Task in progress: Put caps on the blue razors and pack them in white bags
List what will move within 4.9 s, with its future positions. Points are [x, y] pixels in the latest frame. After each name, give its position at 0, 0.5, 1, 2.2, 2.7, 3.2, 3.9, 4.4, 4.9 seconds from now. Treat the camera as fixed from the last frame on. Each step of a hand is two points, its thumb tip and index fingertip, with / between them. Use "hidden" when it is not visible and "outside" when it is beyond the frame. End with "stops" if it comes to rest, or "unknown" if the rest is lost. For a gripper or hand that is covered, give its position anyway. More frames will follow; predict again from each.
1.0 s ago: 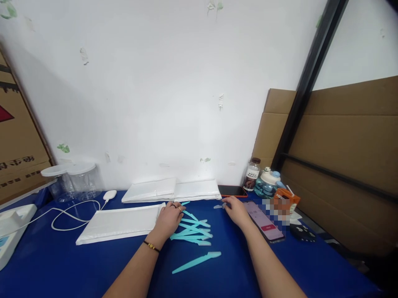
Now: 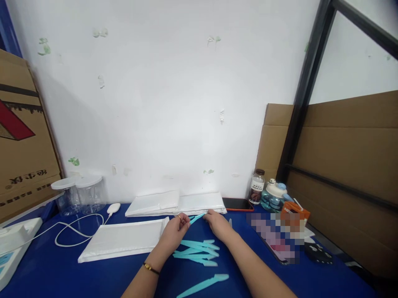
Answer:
bunch of blue razors: [198, 252] [198, 252] [198, 252] [198, 252] [198, 252] [198, 252] [198, 252] [201, 248] [203, 243]
blue razor: [194, 219] [192, 222] [195, 225] [197, 233] [197, 233] [197, 233] [197, 233] hidden hidden
blue razor: hidden [190, 217] [190, 217] [190, 223] [194, 224] [195, 225] [195, 221] [200, 231] hidden
clear razor cap: [206, 215] [207, 220] [203, 224] hidden hidden hidden hidden hidden hidden
clear razor cap: [230, 222] [230, 222] [230, 222] [211, 233] [208, 223] [206, 224] [207, 219] hidden hidden
left hand: [189, 223]/[190, 224] [184, 224]/[188, 224] [190, 226]/[193, 227] [182, 225]/[184, 225] [184, 225]/[186, 225] [188, 227]/[190, 227] [185, 224]/[187, 225] [201, 248]/[197, 226] [200, 253]/[203, 241]
right hand: [210, 220]/[205, 222] [209, 220]/[206, 220] [204, 225]/[203, 226] [216, 233]/[215, 229] [213, 224]/[212, 225] [209, 225]/[208, 226] [210, 222]/[211, 222] [212, 231]/[212, 229] [217, 216]/[217, 216]

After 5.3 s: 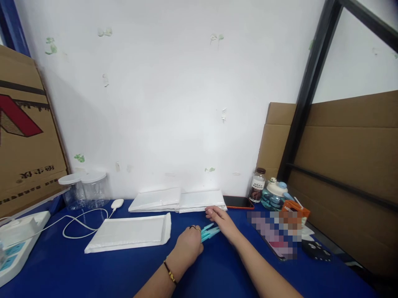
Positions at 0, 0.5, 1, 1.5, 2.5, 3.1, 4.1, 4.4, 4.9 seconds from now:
white padded bag: [130, 233] [130, 233] [130, 233] [130, 233] [180, 212] [162, 217] [170, 228] [163, 233] [193, 216]
bunch of blue razors: [205, 234] [198, 227] [202, 234] [215, 221] [214, 191] [178, 192] [187, 209] hidden hidden
left hand: [197, 242]/[200, 235] [209, 228]/[209, 228] [212, 257]/[208, 249] [181, 255]/[182, 204] [184, 221]/[179, 202] [181, 214]/[174, 199] [179, 243]/[189, 202] [181, 236]/[185, 197] [189, 219]/[190, 206]
right hand: [210, 210]/[207, 211] [196, 217]/[189, 214] [194, 238]/[193, 221] [207, 209]/[209, 210] [219, 170]/[218, 179] [168, 186]/[170, 181] [194, 208]/[188, 207] [198, 208]/[193, 204] [209, 207]/[205, 206]

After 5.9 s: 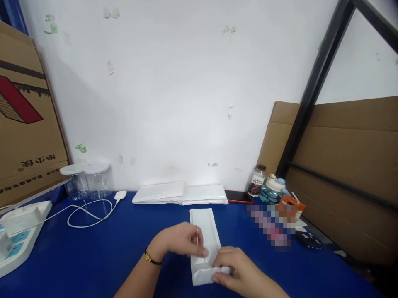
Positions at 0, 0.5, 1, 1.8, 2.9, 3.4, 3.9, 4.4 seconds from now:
white padded bag: [205, 244] [207, 244] [213, 228] [205, 190] stops
white padded bag: [159, 192] [159, 192] [159, 192] [159, 192] [172, 201] [186, 181] [140, 199] [127, 218]
bunch of blue razors: hidden hidden hidden hidden hidden [202, 216] [206, 216] [201, 227]
left hand: [207, 255]/[202, 251] [198, 283]/[194, 279] [215, 235]/[216, 232] [156, 189]/[153, 184] [164, 191]/[173, 186] [194, 175]/[188, 168] [132, 196]/[135, 190] [142, 207]/[120, 202]
right hand: [214, 279]/[215, 276] [210, 284]/[215, 282] [228, 236]/[224, 237] [222, 187]/[224, 190] [194, 200]/[190, 202] [203, 203]/[199, 210] [217, 201]/[215, 209] [213, 208]/[213, 216]

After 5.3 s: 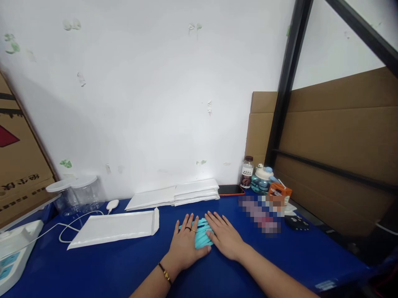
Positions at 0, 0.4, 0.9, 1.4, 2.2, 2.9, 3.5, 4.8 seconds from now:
blue razor: hidden hidden [199, 217] [191, 203] [185, 197] stops
blue razor: hidden hidden [195, 231] [195, 231] [187, 213] [186, 211] [186, 211] hidden
blue razor: hidden hidden [198, 234] [198, 234] [198, 234] [197, 225] hidden hidden
right hand: [208, 234]/[205, 218] [209, 240]/[208, 221] [205, 209]/[204, 212] [215, 205]/[214, 207] [215, 211]/[217, 209] [205, 226]/[207, 225] [209, 235]/[209, 230] [215, 214]/[217, 211]

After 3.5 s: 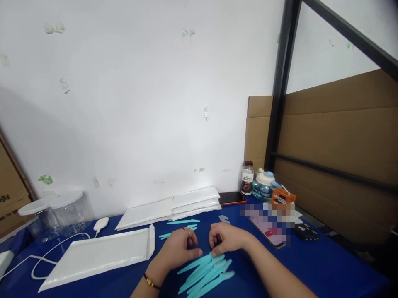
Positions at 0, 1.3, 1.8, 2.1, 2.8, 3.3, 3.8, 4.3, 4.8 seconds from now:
blue razor: hidden [201, 269] [200, 251] [186, 234] hidden hidden hidden hidden hidden
blue razor: hidden [206, 279] [206, 279] [206, 279] [202, 249] hidden hidden hidden hidden
blue razor: hidden [203, 278] [203, 278] [203, 278] [203, 278] [203, 278] [198, 243] [178, 239] hidden
blue razor: hidden hidden hidden hidden [214, 287] [214, 287] [214, 287] [216, 286] [205, 245]
left hand: [199, 253]/[196, 245] [181, 230]/[183, 230] [200, 256]/[199, 254] [181, 234]/[183, 232] [198, 250]/[196, 251] [202, 265]/[198, 255] [191, 244]/[191, 245] [211, 281]/[208, 267] [198, 251]/[199, 251]
right hand: [214, 255]/[213, 248] [219, 228]/[220, 224] [210, 253]/[210, 247] [220, 226]/[221, 224] [215, 249]/[214, 246] [220, 262]/[219, 254] [218, 242]/[218, 241] [220, 238]/[220, 238] [215, 246]/[208, 237]

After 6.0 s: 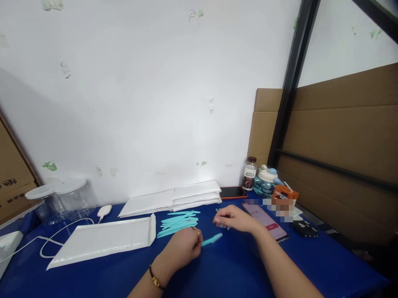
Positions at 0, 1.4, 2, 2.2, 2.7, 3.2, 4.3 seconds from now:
blue razor: hidden [193, 221] [196, 221] [195, 222] [195, 246] [198, 258] [198, 258]
blue razor: hidden hidden hidden hidden hidden [183, 226] [195, 229]
clear razor cap: hidden [223, 219] [207, 215] [206, 217] [207, 233] [215, 263] [215, 263]
left hand: [197, 245]/[201, 249] [189, 222]/[187, 232] [189, 223]/[189, 233] [189, 223]/[189, 233] [200, 245]/[200, 245] [178, 230]/[179, 225] [189, 234]/[189, 233]
right hand: [216, 223]/[215, 226] [228, 220]/[226, 221] [210, 213]/[206, 213] [210, 215]/[207, 216] [209, 225]/[207, 226] [234, 228]/[229, 225] [207, 229]/[208, 228]

